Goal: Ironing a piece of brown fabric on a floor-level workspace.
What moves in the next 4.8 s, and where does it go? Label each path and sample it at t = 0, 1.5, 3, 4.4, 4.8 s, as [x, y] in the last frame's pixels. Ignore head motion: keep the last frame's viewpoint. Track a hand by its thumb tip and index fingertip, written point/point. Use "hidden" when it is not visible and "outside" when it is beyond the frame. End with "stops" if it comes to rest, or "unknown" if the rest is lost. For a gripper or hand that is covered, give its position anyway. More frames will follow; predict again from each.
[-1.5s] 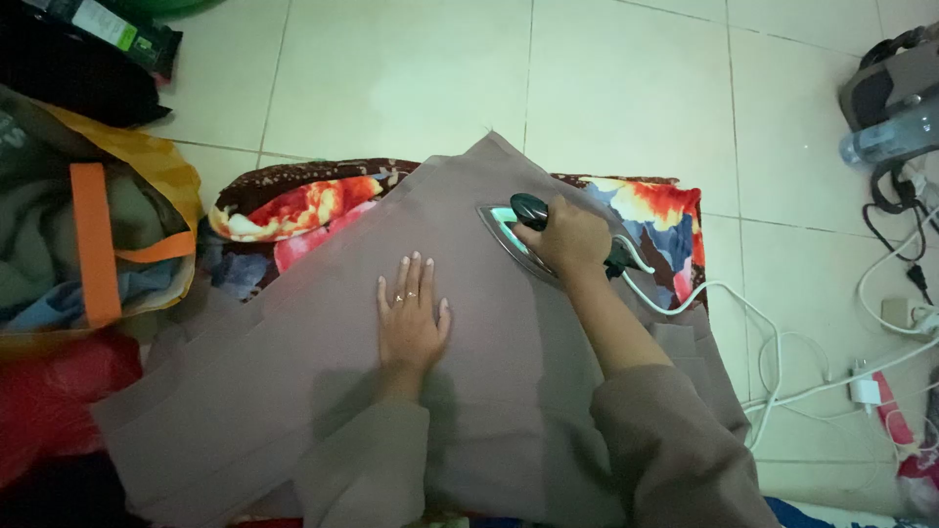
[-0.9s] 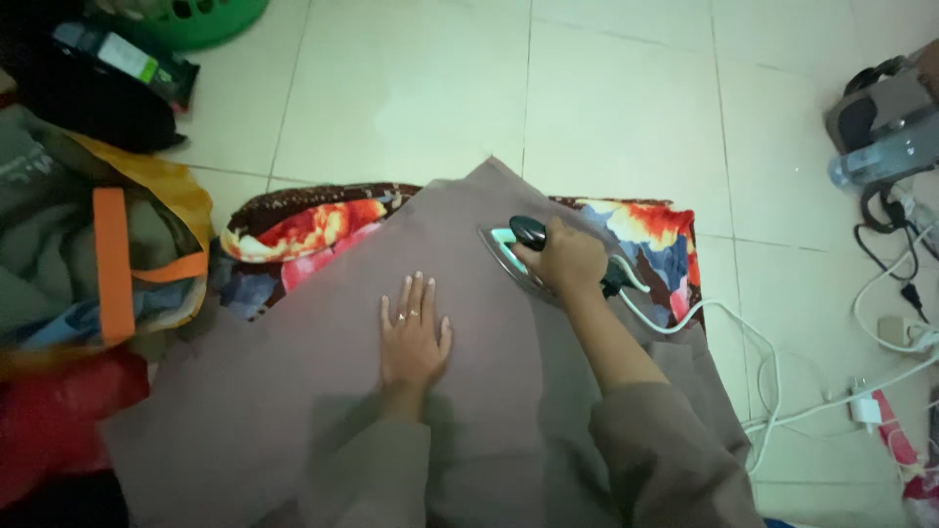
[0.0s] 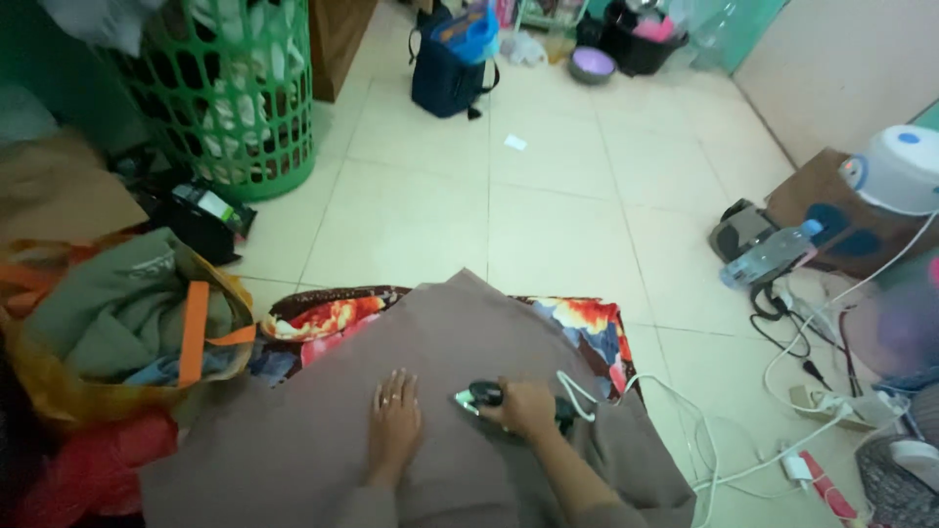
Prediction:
dark green and mint electric iron with white cord: [511, 406] [513, 443] [465, 314] [468, 331] [471, 333]
left hand: [416, 402]/[411, 376] [421, 431]/[412, 406] [409, 366]/[399, 335] stops
right hand: [481, 411]/[498, 386] [481, 446]/[508, 428] [435, 306]/[466, 304] [446, 325]/[472, 307] [449, 337]/[476, 316]

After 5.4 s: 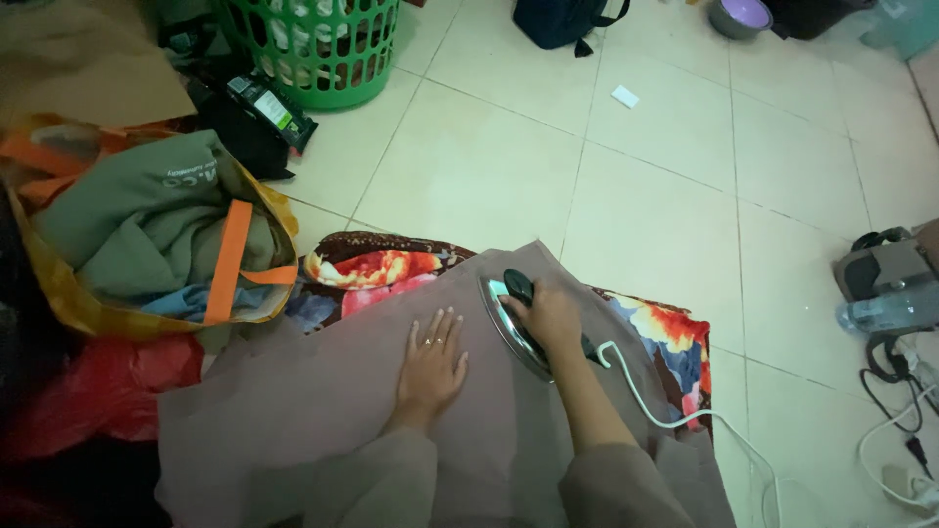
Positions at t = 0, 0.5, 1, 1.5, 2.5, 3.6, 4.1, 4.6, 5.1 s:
dark green and mint electric iron with white cord: [533, 321] [533, 317] [533, 313] [532, 314] [532, 313] [530, 313] [531, 313] [526, 298] [521, 311]
right hand: [501, 299]/[536, 293] [499, 294]/[535, 293] [499, 291]/[535, 291] [498, 293]/[533, 294] [498, 291]/[536, 292] [497, 292]/[534, 293] [498, 292]/[535, 296] [496, 273]/[530, 271] [499, 283]/[522, 299]

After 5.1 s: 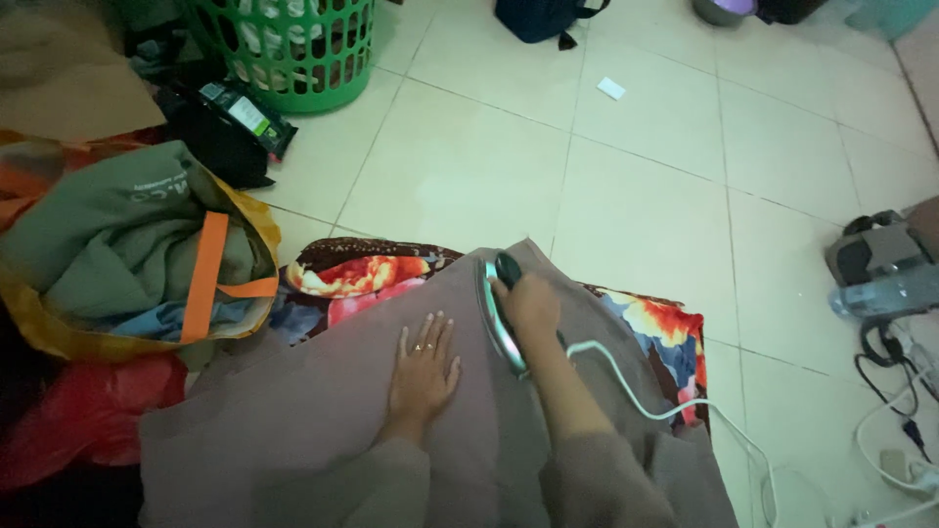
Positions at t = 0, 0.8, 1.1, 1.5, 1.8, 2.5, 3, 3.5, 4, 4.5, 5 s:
dark green and mint electric iron with white cord: [515, 312] [513, 317] [512, 329] [512, 337] [515, 340] [515, 302] [514, 328] [512, 324] [509, 323] [507, 295] [508, 357]
right hand: [491, 285]/[515, 301] [495, 282]/[522, 295] [493, 299]/[521, 302] [498, 331]/[523, 311] [502, 340]/[526, 312] [496, 295]/[525, 270] [496, 323]/[528, 293] [501, 290]/[526, 285] [498, 288]/[526, 289] [499, 255]/[524, 255] [495, 328]/[513, 331]

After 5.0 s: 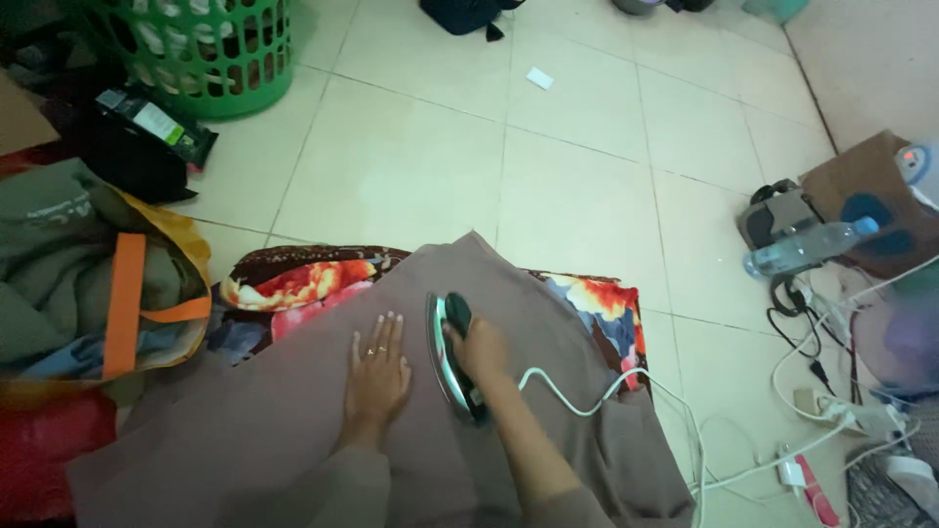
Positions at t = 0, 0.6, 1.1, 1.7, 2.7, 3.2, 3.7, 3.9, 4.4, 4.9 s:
dark green and mint electric iron with white cord: [464, 356] [462, 302] [461, 330] [462, 323] [538, 408] [515, 313] [511, 323] [511, 369] [512, 413] [513, 403]
left hand: [403, 360]/[397, 317] [409, 358]/[403, 318] [407, 357]/[402, 315] [408, 359]/[404, 319] [410, 357]/[403, 317] [412, 354]/[406, 314] [409, 357]/[405, 317] [408, 355]/[403, 313] [415, 380]/[410, 343] [412, 467]/[401, 422]
right hand: [448, 329]/[466, 330] [448, 270]/[471, 275] [446, 296]/[466, 304] [447, 290]/[469, 295] [517, 414]/[533, 387] [496, 315]/[518, 299] [485, 322]/[508, 303] [487, 375]/[506, 357] [485, 411]/[510, 396] [501, 404]/[523, 381]

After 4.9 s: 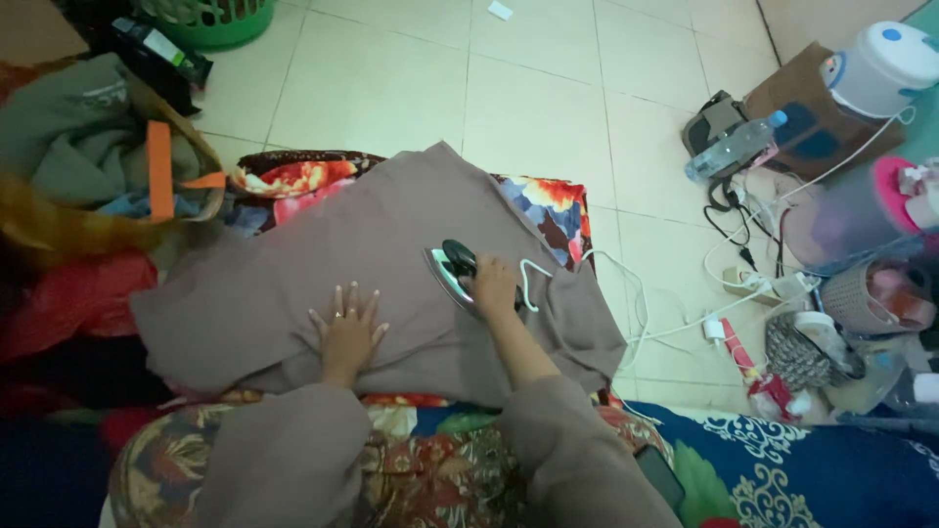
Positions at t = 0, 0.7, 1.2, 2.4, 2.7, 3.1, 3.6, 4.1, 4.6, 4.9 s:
dark green and mint electric iron with white cord: [471, 279] [466, 306] [460, 301] [463, 283] [486, 268] [473, 280] [478, 286] [417, 258] [458, 275] [472, 278]
left hand: [385, 326]/[375, 291] [383, 297]/[369, 266] [380, 294]/[366, 265] [393, 259]/[392, 231] [379, 259]/[369, 231] [388, 263]/[379, 237] [501, 271]/[492, 267] [426, 242]/[416, 245] [490, 258]/[482, 268] [512, 259]/[497, 272]
right hand: [461, 280]/[479, 260] [458, 319]/[472, 287] [442, 297]/[474, 289] [443, 281]/[473, 266] [462, 250]/[495, 254] [453, 271]/[484, 269] [510, 273]/[528, 253] [498, 264]/[502, 261] [493, 283]/[501, 263] [506, 287]/[515, 265]

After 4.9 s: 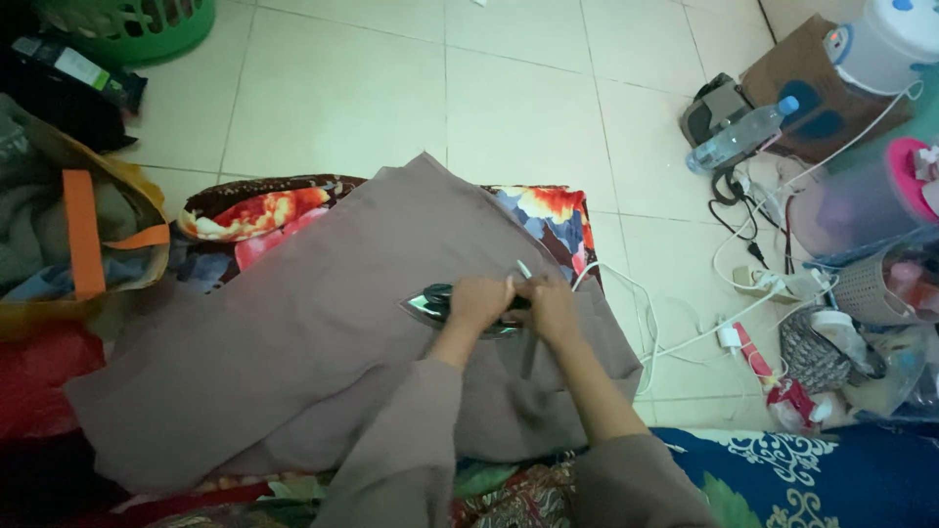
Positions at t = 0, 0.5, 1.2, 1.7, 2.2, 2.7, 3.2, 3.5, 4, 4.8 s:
dark green and mint electric iron with white cord: [468, 309] [344, 281] [440, 313] [427, 313] [422, 287] [420, 244] [418, 218] [420, 221] [439, 311] [437, 336]
left hand: [510, 284]/[494, 298] [382, 249]/[364, 270] [469, 304]/[456, 309] [442, 278]/[424, 294] [437, 248]/[424, 266] [437, 203]/[423, 221] [434, 174]/[416, 196] [434, 175]/[418, 195] [447, 275]/[429, 298] [451, 301]/[432, 319]
right hand: [507, 318]/[514, 293] [397, 298]/[398, 248] [466, 314]/[485, 289] [439, 304]/[449, 301] [439, 273]/[446, 271] [433, 235]/[442, 233] [435, 205]/[441, 205] [423, 210]/[439, 214] [442, 308]/[463, 302] [444, 324]/[466, 334]

